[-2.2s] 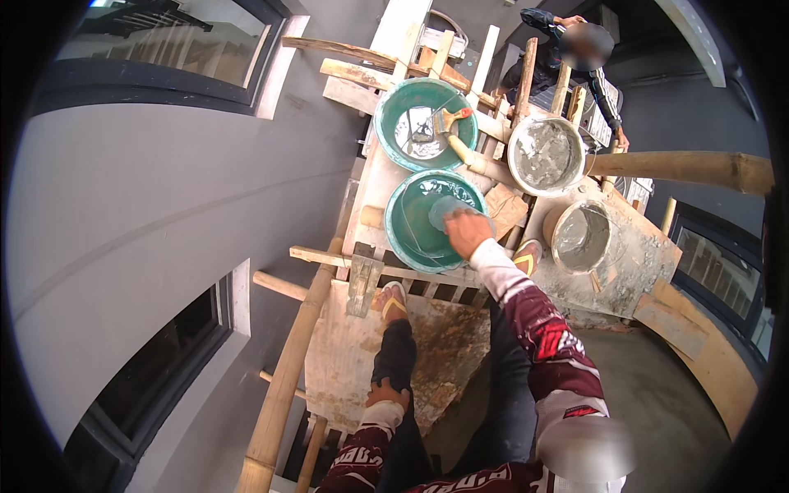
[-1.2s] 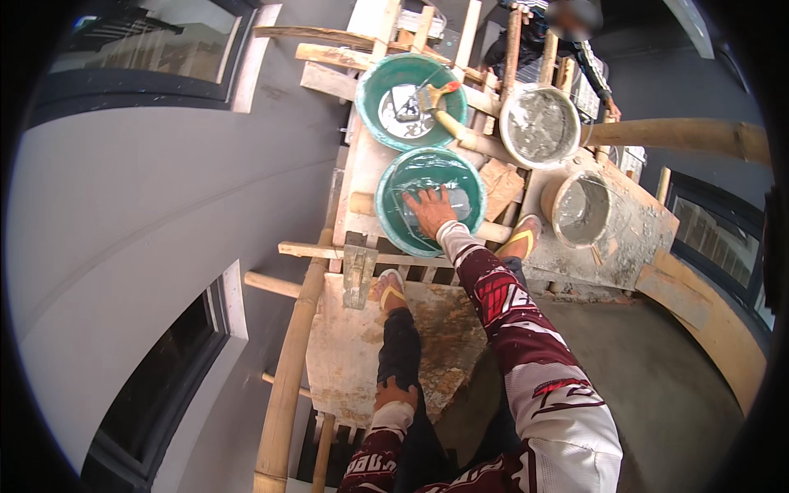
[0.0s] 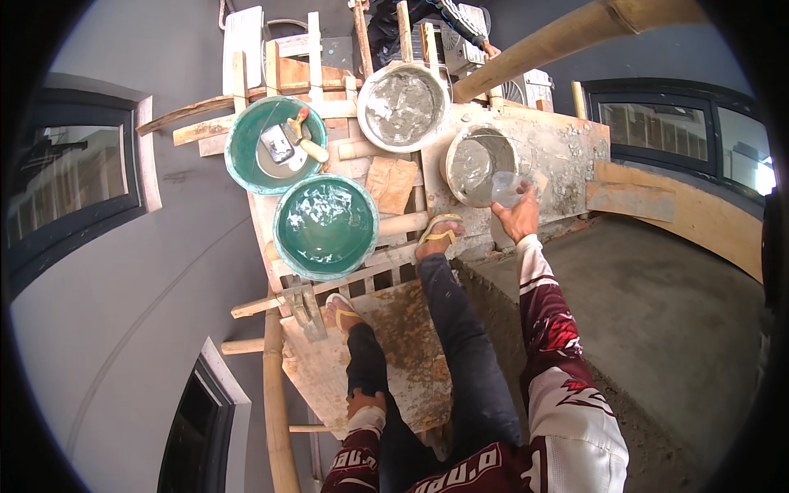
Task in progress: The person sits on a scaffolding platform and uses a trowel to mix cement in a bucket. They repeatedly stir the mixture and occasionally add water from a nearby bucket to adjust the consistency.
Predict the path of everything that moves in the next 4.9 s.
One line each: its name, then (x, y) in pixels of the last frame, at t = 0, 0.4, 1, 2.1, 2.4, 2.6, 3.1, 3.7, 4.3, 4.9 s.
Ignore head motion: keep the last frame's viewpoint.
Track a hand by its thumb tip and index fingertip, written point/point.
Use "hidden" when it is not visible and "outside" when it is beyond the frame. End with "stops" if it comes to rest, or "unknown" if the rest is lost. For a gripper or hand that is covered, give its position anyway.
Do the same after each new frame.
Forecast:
clear plastic cup: (508, 189) (519, 188) (508, 173) (457, 128) (409, 183) (345, 216) (329, 233) stops
pointed trowel with wooden handle: (302, 143) (302, 143) (302, 143) (302, 143) (302, 143) (302, 143) (302, 143) (302, 143) (331, 158) (368, 215)
flat rectangular plastering float: (304, 312) (304, 312) (304, 312) (304, 312) (304, 312) (304, 312) (304, 312) (302, 298) (288, 332) (312, 297)
left hand: (380, 394)/(358, 390) (379, 394)/(358, 391) (383, 393)/(361, 390) (388, 394)/(368, 391) (388, 394)/(367, 391) (386, 395)/(368, 393) (388, 394)/(368, 391) (319, 304)/(297, 302) (289, 350)/(278, 345) (316, 327)/(294, 310)
right hand: (495, 204)/(524, 184) (506, 206)/(533, 193) (495, 186)/(527, 169) (444, 145)/(475, 118) (394, 201)/(425, 157) (337, 234)/(355, 191) (342, 250)/(367, 206) (331, 159)/(344, 129) (371, 171)/(373, 158) (395, 230)/(398, 216)

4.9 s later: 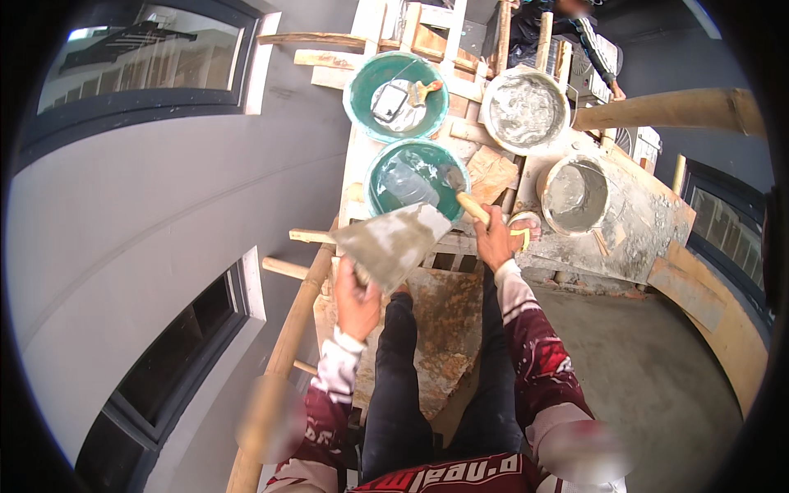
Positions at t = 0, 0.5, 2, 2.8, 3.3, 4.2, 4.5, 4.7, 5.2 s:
pointed trowel with wooden handle: (461, 195) (460, 222) (580, 188) (430, 300) (420, 325) (391, 469) (386, 443) (423, 402) (455, 340)
flat rectangular plastering float: (388, 244) (412, 186) (445, 163) stops
orange bucket of wet cement: (574, 196) (574, 196) (564, 209) (463, 298) (449, 316) (443, 317) stops
left hand: (378, 272)/(364, 249) (412, 200)/(398, 193) (372, 352)/(364, 340) (368, 453)/(366, 434) (368, 477)/(365, 476) (341, 479)/(338, 475) (339, 468)/(335, 463) (356, 433)/(352, 427) (423, 306)/(407, 284)
right hand: (480, 218)/(488, 208) (478, 262)/(486, 248) (570, 227)/(576, 219) (446, 335)/(449, 321) (435, 353)/(438, 341) outside/(378, 489) (383, 472)/(381, 467) (412, 426)/(420, 420) (446, 359)/(456, 348)

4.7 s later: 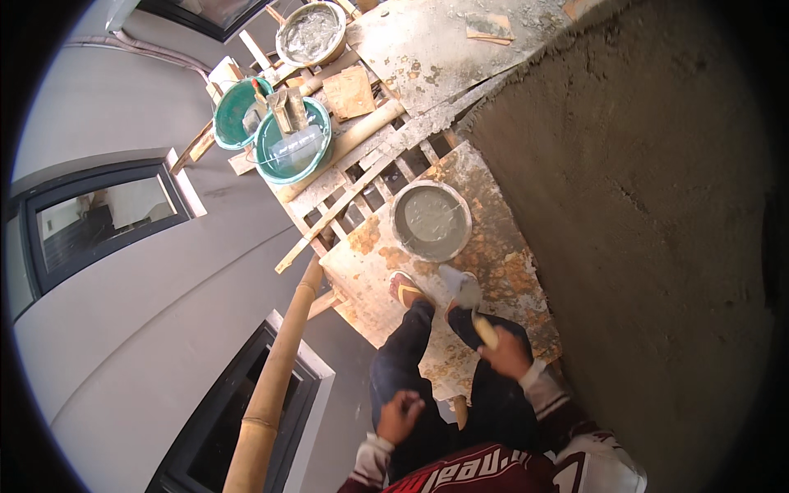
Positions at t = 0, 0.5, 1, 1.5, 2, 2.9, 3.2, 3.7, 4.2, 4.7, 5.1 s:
pointed trowel with wooden handle: (475, 314) (451, 225) (448, 196) (454, 235) (436, 259) (459, 241) (441, 211) (447, 212) (447, 228) (449, 236) (440, 248)
left hand: (421, 403)/(414, 399) (408, 230)/(384, 227) (406, 214)/(405, 206) (413, 211)/(411, 204) (410, 214)/(409, 213) (407, 206)/(408, 208) (418, 202)/(416, 204) (426, 204)/(414, 210) stops
right hand: (482, 351)/(491, 339) (461, 251)/(461, 232) (466, 215)/(463, 200) (466, 247)/(474, 255) (446, 262)/(442, 272) (467, 255)/(470, 252) (448, 223)/(451, 220) (464, 233)/(463, 217) (462, 240)/(461, 236) (459, 257)/(461, 250) (454, 265)/(457, 264)

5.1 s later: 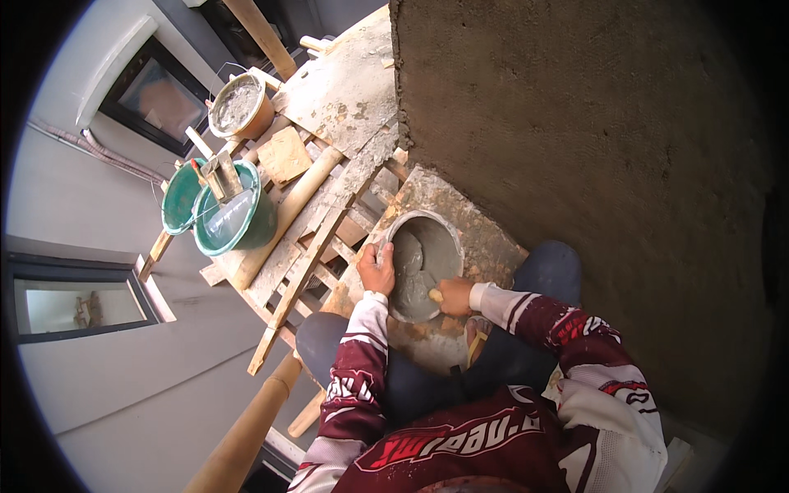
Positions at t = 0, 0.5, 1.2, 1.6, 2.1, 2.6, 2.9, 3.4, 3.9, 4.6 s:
pointed trowel with wooden handle: (427, 292) (412, 297) (400, 280) (425, 282) (440, 254) (436, 278) (439, 252) (425, 273) (410, 293) (442, 266)
orange bucket of wet cement: (423, 266) (414, 264) (405, 261) (407, 260) (412, 261) stops
left hand: (387, 246)/(382, 256) (372, 246)/(368, 263) (358, 250)/(359, 264) (362, 248)/(366, 263) (376, 247)/(372, 256) stops
right hand: (451, 307)/(455, 307) (428, 315)/(430, 313) (417, 282)/(400, 291) (441, 283)/(431, 297) (463, 293)/(461, 265) (459, 302)/(449, 274) (461, 282)/(455, 254) (438, 292)/(439, 280) (434, 311)/(424, 289) (463, 290)/(455, 268)

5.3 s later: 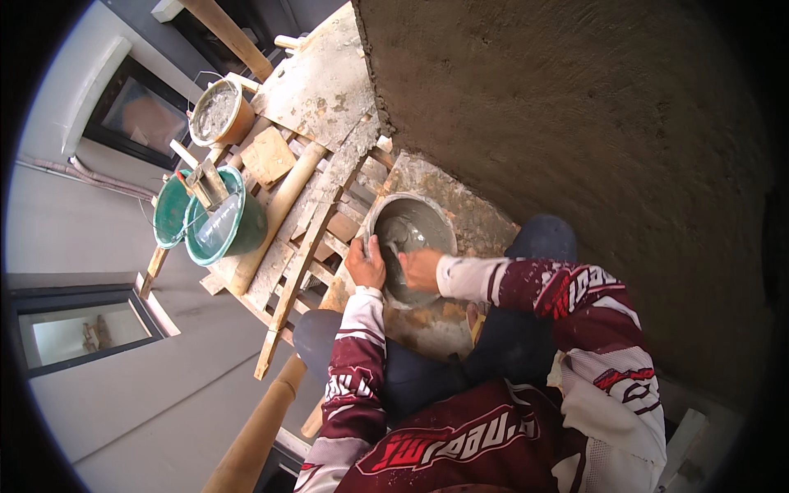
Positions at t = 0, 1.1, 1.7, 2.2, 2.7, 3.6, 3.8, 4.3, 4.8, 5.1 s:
pointed trowel with wooden handle: (397, 251) (431, 253) (433, 262) (424, 281) (407, 283) (435, 261) (426, 241) (415, 271) (424, 268) (432, 259)
left hand: (372, 235)/(366, 250) (386, 233)/(381, 235) (382, 233)/(378, 239) (377, 233)/(374, 240) (366, 235)/(365, 248) (364, 236)/(364, 253) (373, 234)/(370, 249) (375, 236)/(371, 248) (363, 236)/(361, 251) (364, 232)/(363, 250)
right hand: (417, 273)/(408, 256) (457, 267)/(451, 261) (453, 275)/(451, 266) (442, 295)/(442, 286) (421, 299)/(419, 298) (452, 280)/(451, 264) (446, 258)/(441, 241) (429, 291)/(428, 281) (448, 283)/(432, 266) (460, 276)/(445, 256)

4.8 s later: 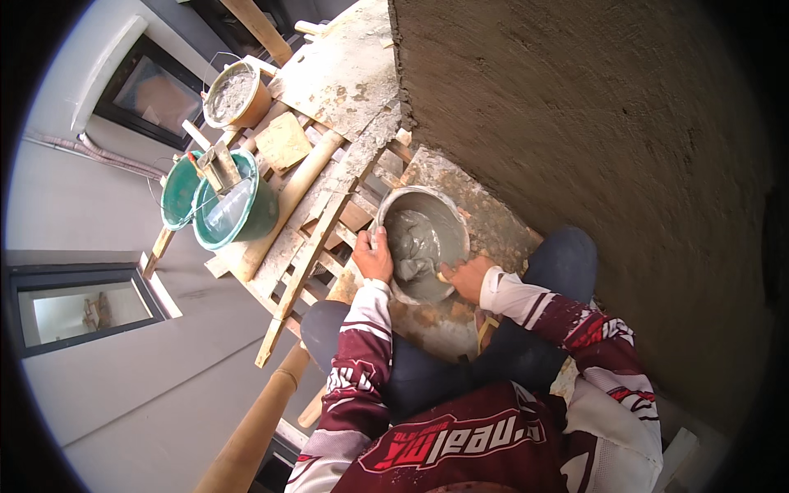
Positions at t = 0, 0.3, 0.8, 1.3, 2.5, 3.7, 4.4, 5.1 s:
pointed trowel with wooden handle: (438, 266) (447, 258) (447, 247) (432, 257) (439, 228) (434, 222) (435, 244) (416, 278)
left hand: (379, 230)/(376, 244) (380, 225)/(378, 243) (387, 226)/(384, 239) (388, 232)/(384, 243) (388, 230)/(381, 243) (396, 233)/(390, 244) (400, 231)/(393, 231) (385, 232)/(380, 243)
right hand: (461, 283)/(446, 265) (473, 278)/(460, 256) (472, 267)/(460, 240) (446, 279)/(443, 261) (454, 242)/(447, 224) (454, 246)/(443, 224) (465, 268)/(460, 256) (429, 299)/(427, 295)

